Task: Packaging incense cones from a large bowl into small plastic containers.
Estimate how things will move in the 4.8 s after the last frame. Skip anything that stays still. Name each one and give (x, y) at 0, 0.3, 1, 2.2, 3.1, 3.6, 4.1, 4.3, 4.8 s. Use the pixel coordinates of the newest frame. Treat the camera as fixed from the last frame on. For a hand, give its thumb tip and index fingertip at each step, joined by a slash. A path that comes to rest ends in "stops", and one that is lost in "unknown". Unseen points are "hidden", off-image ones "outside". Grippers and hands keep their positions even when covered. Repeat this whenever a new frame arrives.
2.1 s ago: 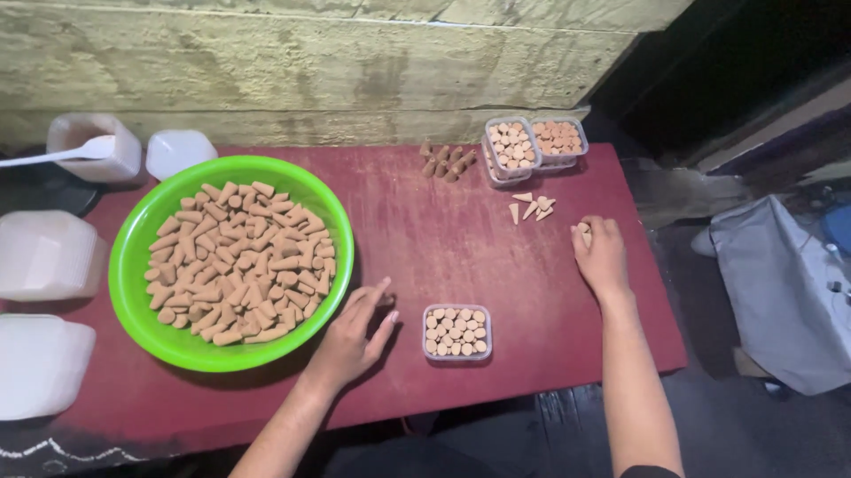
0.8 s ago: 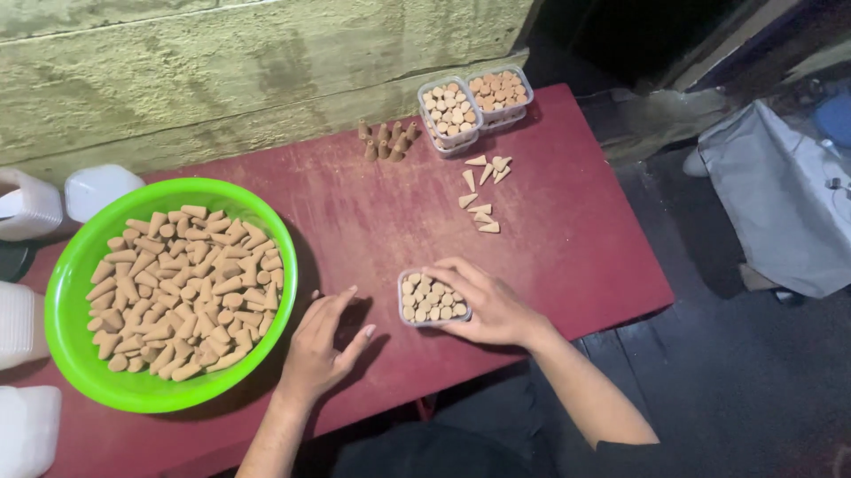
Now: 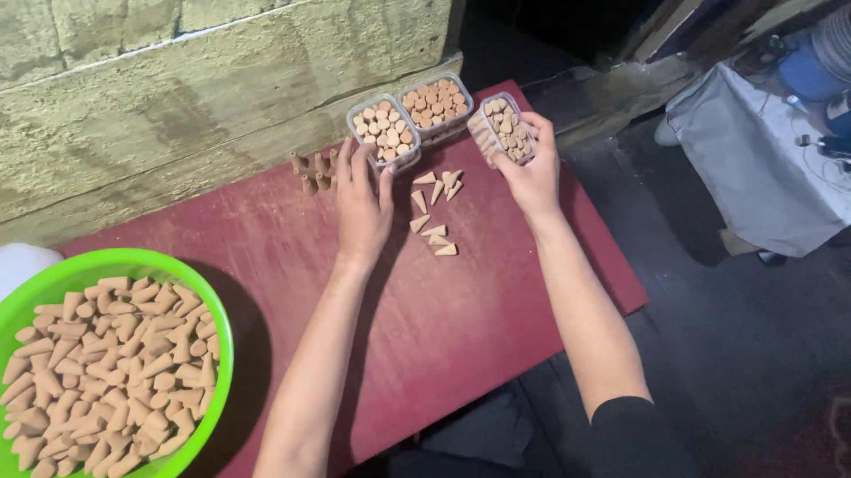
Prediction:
clear plastic container packed with cones: (503, 130) (475, 80) (433, 84) (433, 96) stops
small clear plastic container: outside outside outside outside outside outside outside outside (377, 304)
handful of tan incense cones: (437, 190) (437, 190) (437, 190) (430, 220) (420, 226) (415, 230) (423, 224) (419, 228) (413, 229)
left hand: (389, 170)/(374, 148) (380, 166)/(374, 154) (393, 165)/(373, 138) (291, 405)/(259, 378) (61, 468)/(55, 462) outside outside outside (383, 341)/(354, 287)
right hand: (490, 155)/(521, 115) (467, 109)/(506, 68) (445, 100)/(449, 97) (411, 225)/(409, 174) (413, 232)/(410, 213) (406, 231)/(406, 214) (413, 236)/(409, 228) (418, 232)/(412, 226) (415, 225)/(407, 221)

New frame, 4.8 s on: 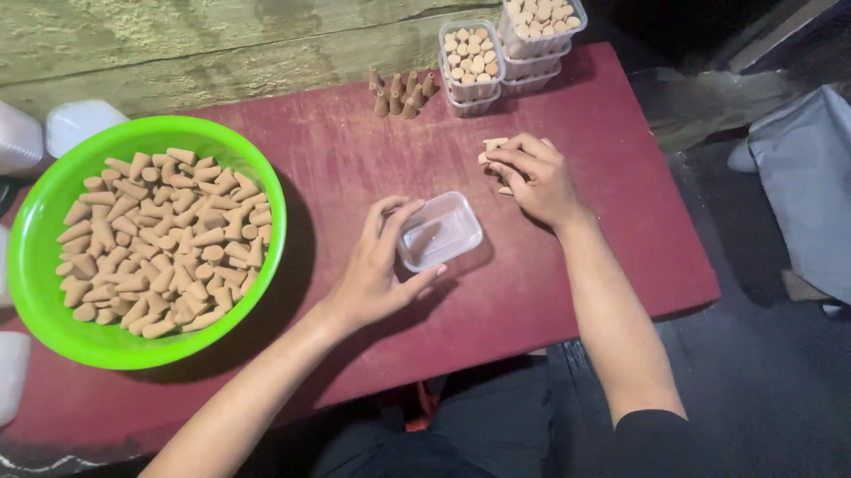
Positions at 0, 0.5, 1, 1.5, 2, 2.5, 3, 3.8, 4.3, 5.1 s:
tan incense cone: (485, 158) (458, 211) (460, 215) stops
tan incense cone: hidden hidden hidden hidden (484, 157) (449, 205) (434, 223) (443, 216) stops
left hand: (439, 269)/(424, 203) (432, 258)/(420, 183) (435, 262)/(428, 193) (434, 267)/(429, 197) (436, 266)/(431, 199) (429, 239)/(424, 204) (422, 231)/(426, 222) (420, 230)/(428, 217) (432, 231)/(436, 224) (435, 235)/(437, 223)
right hand: (489, 165)/(482, 158) (463, 203)/(462, 201) (463, 207)/(462, 201) (486, 160)/(476, 140) (481, 167)/(481, 161) (454, 210)/(462, 199) (439, 228)/(439, 224) (457, 208)/(454, 215) (461, 204)/(457, 207) (502, 181)/(496, 160)

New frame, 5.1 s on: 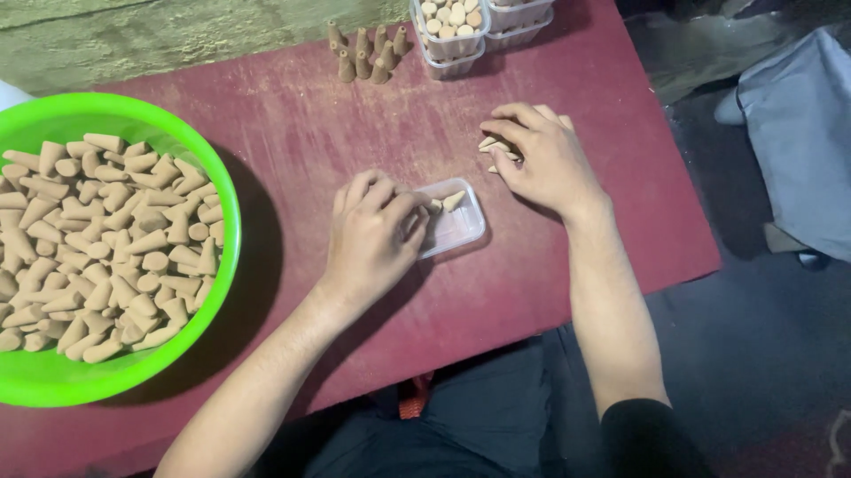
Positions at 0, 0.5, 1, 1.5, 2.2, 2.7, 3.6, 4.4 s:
tan incense cone: (435, 204) (427, 204) (432, 204) (415, 204) (430, 208) stops
handful of tan incense cones: (497, 150) (497, 150) (497, 150) (497, 150) (497, 150) (497, 150) hidden (532, 134)
left hand: (421, 222)/(422, 209) (420, 220)/(417, 188) (415, 211)/(417, 191) (414, 216)/(408, 193) (416, 217)/(408, 189) (421, 222)/(418, 199) (377, 168)/(375, 159) (372, 176)/(372, 160)
right hand: (493, 155)/(486, 130) (435, 219)/(422, 182) (434, 211)/(419, 180) (432, 207)/(420, 204) (435, 206)/(429, 199) (437, 195)/(436, 190) (477, 151)/(490, 152) (504, 119)/(504, 123)

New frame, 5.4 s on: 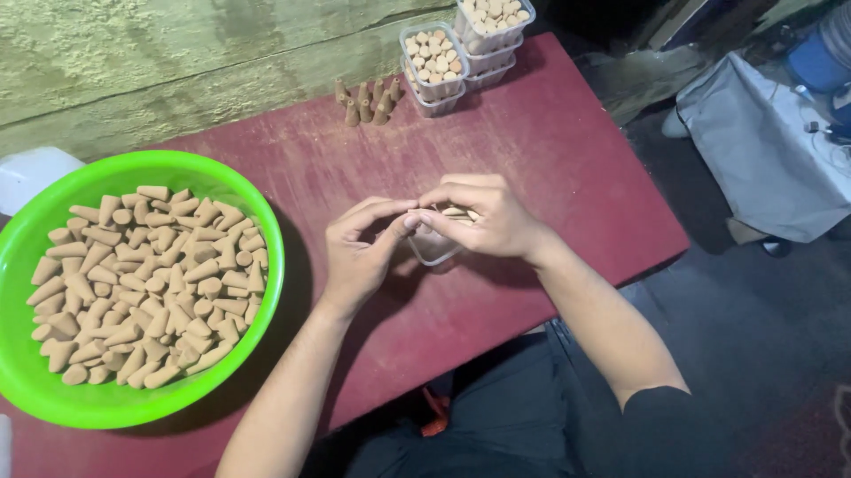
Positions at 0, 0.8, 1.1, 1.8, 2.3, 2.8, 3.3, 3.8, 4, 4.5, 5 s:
handful of tan incense cones: (457, 214) (494, 141) (486, 145) (491, 141) (487, 141) (495, 132) (500, 130) (498, 134) (501, 137) stops
left hand: (417, 215)/(414, 203) (418, 219)/(417, 215) (419, 226)/(418, 222) (419, 198)/(409, 200) (430, 174)/(430, 161) (472, 181)/(476, 176) (444, 170)/(445, 171) (472, 228)/(462, 230) (455, 228)/(453, 227) (469, 223)/(470, 225) (463, 190)/(454, 181)
right hand: (422, 217)/(415, 210) (462, 140)/(460, 137) (459, 146)/(456, 143) (455, 147)/(460, 150) (465, 155)/(454, 130) (467, 147)/(464, 125) (471, 135)/(467, 124) (469, 134)/(475, 129) (468, 136)/(474, 130) (462, 144)/(466, 139) (464, 143)/(469, 138)

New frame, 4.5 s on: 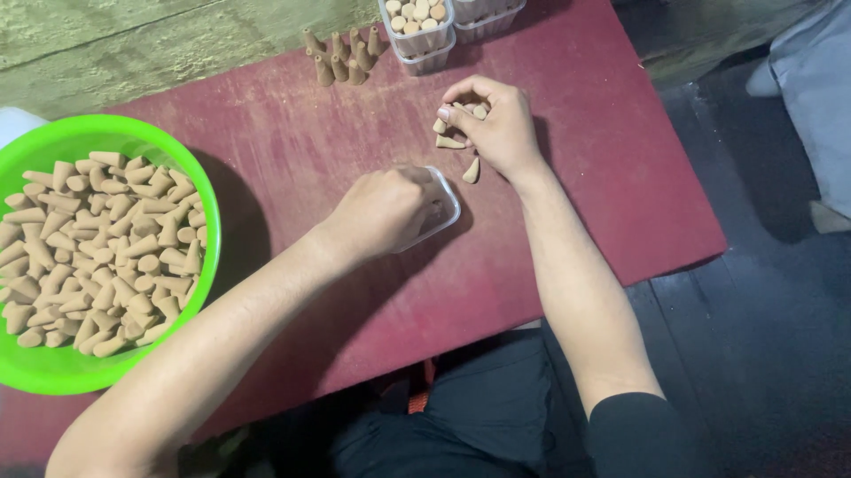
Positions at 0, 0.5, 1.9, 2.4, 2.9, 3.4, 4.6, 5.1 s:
handful of tan incense cones: (464, 114) (464, 113) (466, 93) (447, 103) (432, 119) hidden hidden hidden
left hand: (437, 208)/(441, 210) (427, 170)/(418, 159) (415, 205)/(423, 200) (426, 182)/(422, 171) (427, 138)/(428, 115) (407, 212)/(400, 199) (361, 171)/(358, 157) (311, 185)/(318, 163)
right hand: (439, 111)/(443, 105) (437, 111)/(442, 105) (457, 81)/(456, 67) (450, 90)/(451, 77) (438, 103)/(438, 90) (449, 90)/(458, 68) (425, 125)/(426, 112) (387, 197)/(375, 203)

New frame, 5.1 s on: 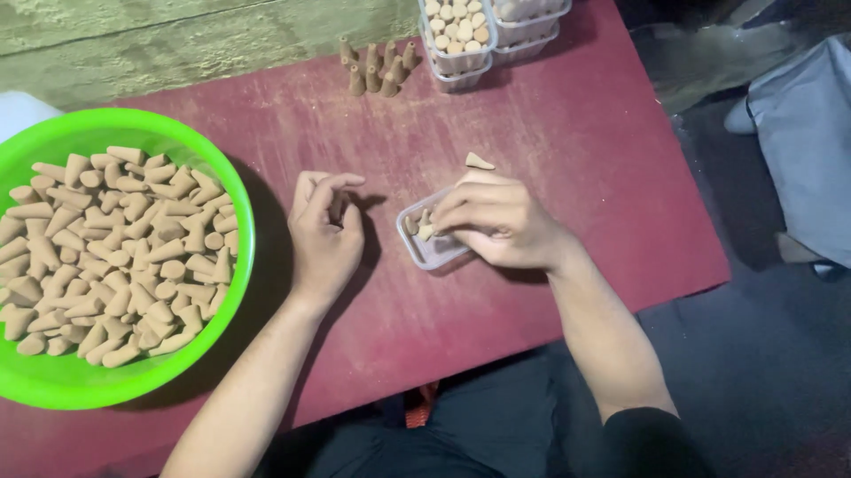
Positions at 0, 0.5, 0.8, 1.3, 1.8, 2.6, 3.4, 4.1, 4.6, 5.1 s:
tan incense cone: (479, 161) (479, 161) (479, 161) (479, 161) (492, 163) (504, 196) (456, 241) stops
tan incense cone: (499, 194) (499, 194) (499, 194) (499, 194) (499, 194) (509, 203) (468, 220) stops
left hand: (348, 202)/(360, 181) (351, 220)/(348, 223) (362, 222)/(364, 214) (371, 218)/(375, 206) (370, 213)/(370, 195) (375, 215)/(375, 196) (378, 220)/(380, 200) stops
right hand: (440, 223)/(431, 230) (421, 233)/(412, 235) (423, 235)/(423, 238) (490, 166)/(490, 144) (489, 170)/(480, 156) (501, 207)/(492, 194) (485, 248)/(470, 246) (477, 238)/(482, 243) (496, 251)/(475, 239) (491, 240)/(470, 233)

